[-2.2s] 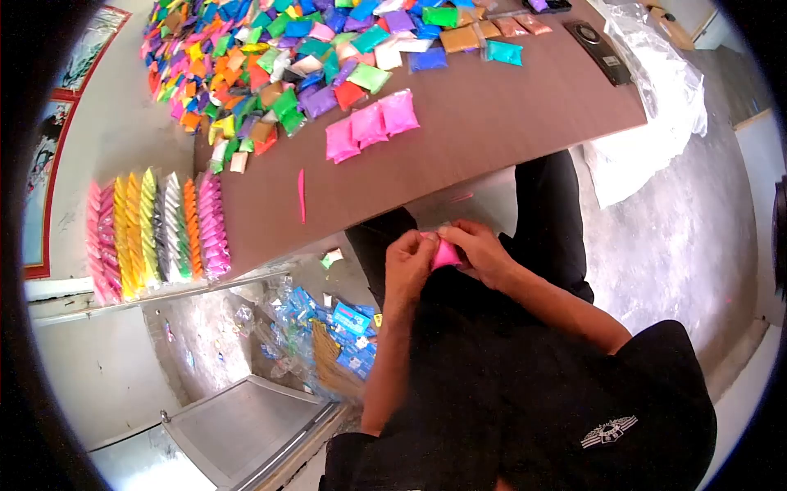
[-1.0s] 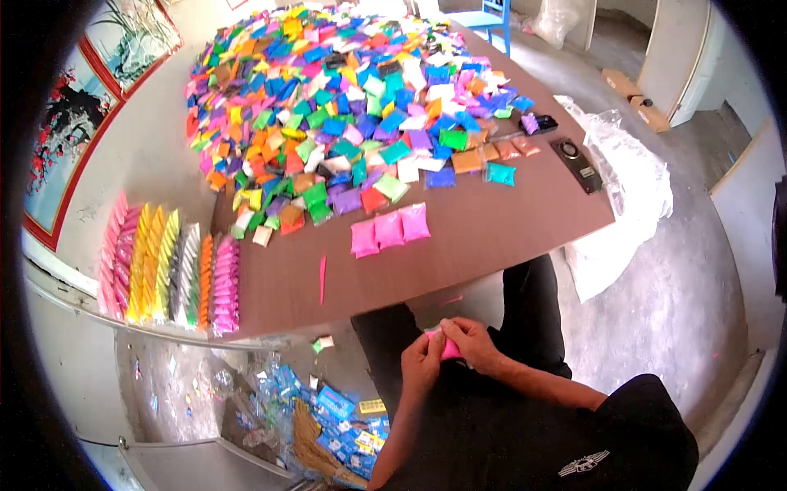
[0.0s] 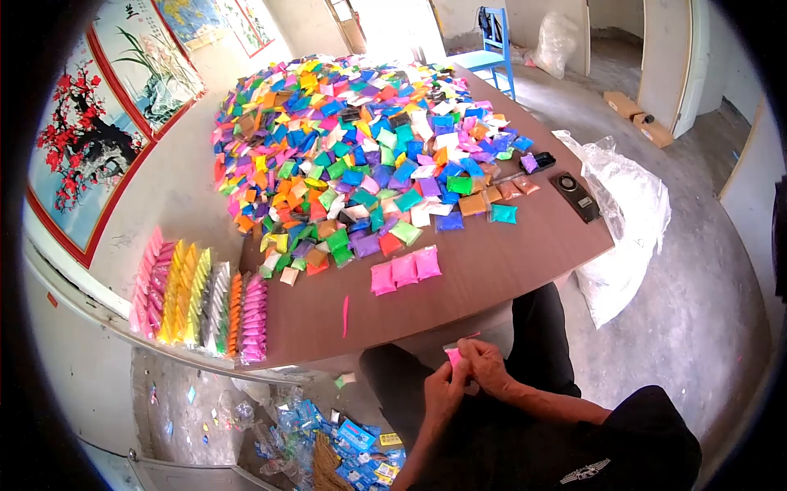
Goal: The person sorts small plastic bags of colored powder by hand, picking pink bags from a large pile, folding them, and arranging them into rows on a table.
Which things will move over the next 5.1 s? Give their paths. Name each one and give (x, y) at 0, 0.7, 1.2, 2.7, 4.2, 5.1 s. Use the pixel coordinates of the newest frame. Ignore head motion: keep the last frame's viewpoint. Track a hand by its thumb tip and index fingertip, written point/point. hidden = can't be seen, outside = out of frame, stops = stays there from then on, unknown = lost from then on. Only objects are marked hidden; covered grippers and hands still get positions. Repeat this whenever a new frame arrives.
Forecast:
small pink powder bag: (456, 361) (455, 359) (469, 361) (470, 362) (475, 349) (485, 339)
left hand: (463, 361)/(467, 369) (456, 353)/(459, 365) (466, 345)/(469, 355) (473, 358)/(473, 367) (462, 353)/(471, 364) (484, 359)/(476, 353)
right hand: (463, 344)/(461, 359) (460, 343)/(458, 358) (473, 340)/(472, 350) (476, 345)/(471, 360) (484, 338)/(474, 344) (495, 329)/(485, 335)

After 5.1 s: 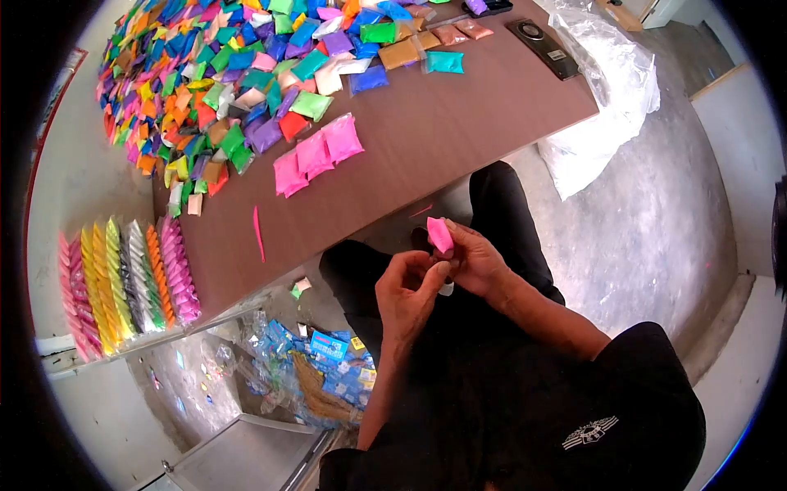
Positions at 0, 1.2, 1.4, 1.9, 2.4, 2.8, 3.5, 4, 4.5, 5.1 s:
small pink powder bag: (439, 236) (410, 267) (413, 277) (381, 292) (346, 302) (316, 299) (278, 256) (191, 349) (204, 342) (300, 241)
left hand: (441, 266)/(429, 258) (408, 266)/(410, 264) (408, 273)/(413, 272) (376, 291)/(382, 288) (335, 300)/(344, 299) (298, 292)/(308, 291) (275, 257)/(273, 253) (186, 360)/(183, 346) (201, 350)/(195, 339) (297, 248)/(297, 239)
right hand: (451, 220)/(438, 229) (419, 257)/(416, 256) (414, 266)/(413, 265) (383, 286)/(383, 282) (345, 298)/(351, 293) (313, 292)/(319, 283) (297, 231)/(301, 228) (299, 232)/(301, 230) (298, 235)/(300, 229) (304, 225)/(301, 228)

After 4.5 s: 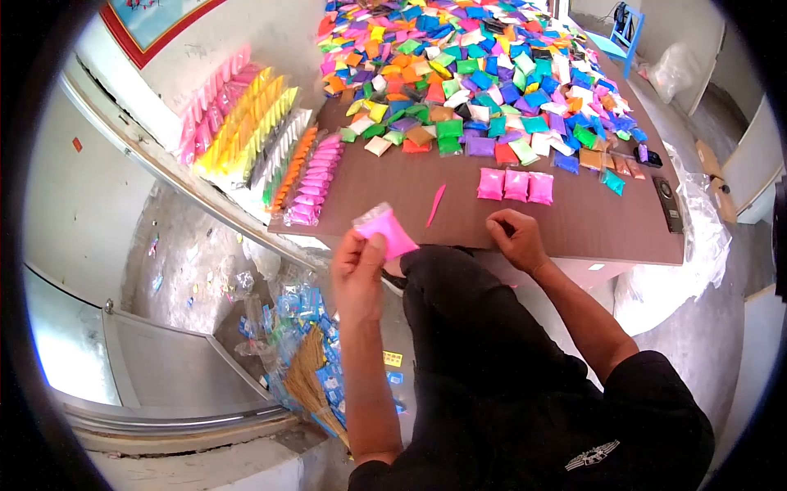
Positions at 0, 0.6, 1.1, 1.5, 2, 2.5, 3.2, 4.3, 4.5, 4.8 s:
small pink powder bag: (386, 233) (492, 229) (495, 232) (499, 223) (502, 217) (501, 218) stops
left hand: (375, 237)/(377, 226) (491, 231)/(488, 226) (487, 224)/(488, 228) (497, 222)/(497, 224) (501, 225)/(498, 228) (499, 222)/(498, 226) (491, 215)/(491, 225) (497, 220)/(496, 222) stops
right hand: (492, 224)/(492, 222) (505, 220)/(496, 222) (501, 220)/(496, 218) (507, 216)/(503, 215) stops

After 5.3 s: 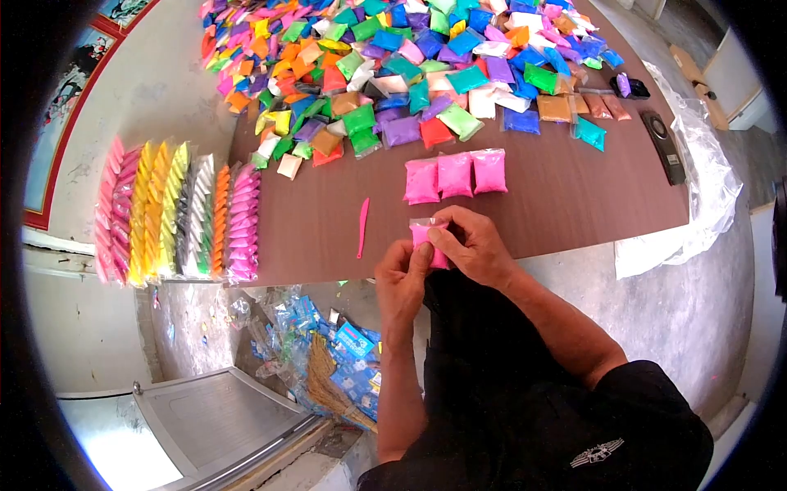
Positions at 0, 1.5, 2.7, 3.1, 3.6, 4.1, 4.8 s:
small pink powder bag: (429, 242) (437, 256) (436, 233) (437, 235) (440, 254) (449, 324) (445, 342)
left hand: (426, 247)/(427, 244) (421, 233)/(425, 236) (432, 239)/(431, 235) (435, 243)/(431, 237) (440, 268)/(434, 258) (450, 330)/(444, 319) (450, 343)/(445, 336)
right hand: (434, 234)/(435, 228) (437, 241)/(437, 234) (443, 227)/(444, 218) (442, 232)/(440, 219) (450, 254)/(446, 240) (466, 322)/(460, 310) (456, 336)/(453, 329)

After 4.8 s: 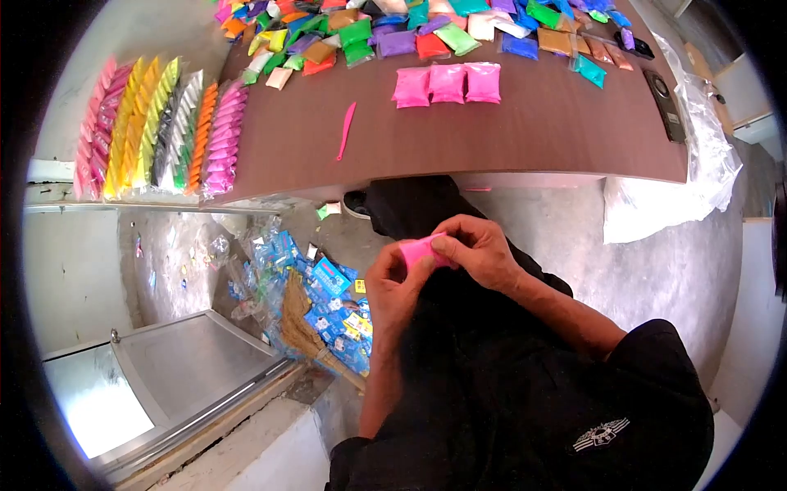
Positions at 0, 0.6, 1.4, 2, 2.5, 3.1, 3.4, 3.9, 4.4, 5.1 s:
small pink powder bag: (424, 252) (428, 248) (436, 223) (431, 227) (427, 232) (426, 228) (425, 230) stops
left hand: (429, 252)/(424, 245) (430, 253)/(426, 247) (431, 237)/(430, 235) (429, 241)/(426, 236) (425, 243)/(424, 238) (423, 239)/(423, 237) (422, 241)/(421, 241) (412, 238)/(414, 242) (413, 240)/(411, 238) (420, 244)/(419, 241)
right hand: (437, 244)/(434, 239) (433, 245)/(426, 233) (441, 224)/(435, 210) (439, 228)/(434, 213) (436, 231)/(432, 221) (434, 227)/(429, 218) (431, 231)/(425, 223) stops

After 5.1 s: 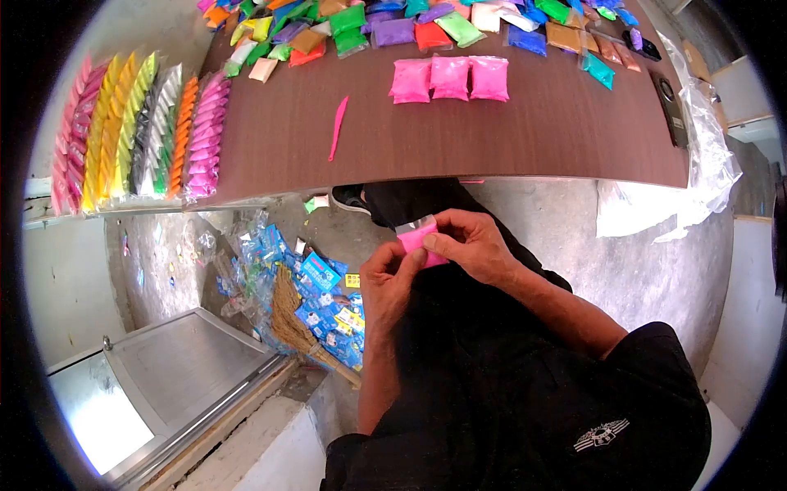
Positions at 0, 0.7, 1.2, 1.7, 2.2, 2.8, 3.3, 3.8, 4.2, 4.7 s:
left hand: (420, 253)/(418, 249) (415, 240)/(416, 238) (416, 238)/(416, 243) (411, 238)/(411, 241) (412, 238)/(412, 240) (413, 238)/(414, 238) (413, 244)/(413, 245) stops

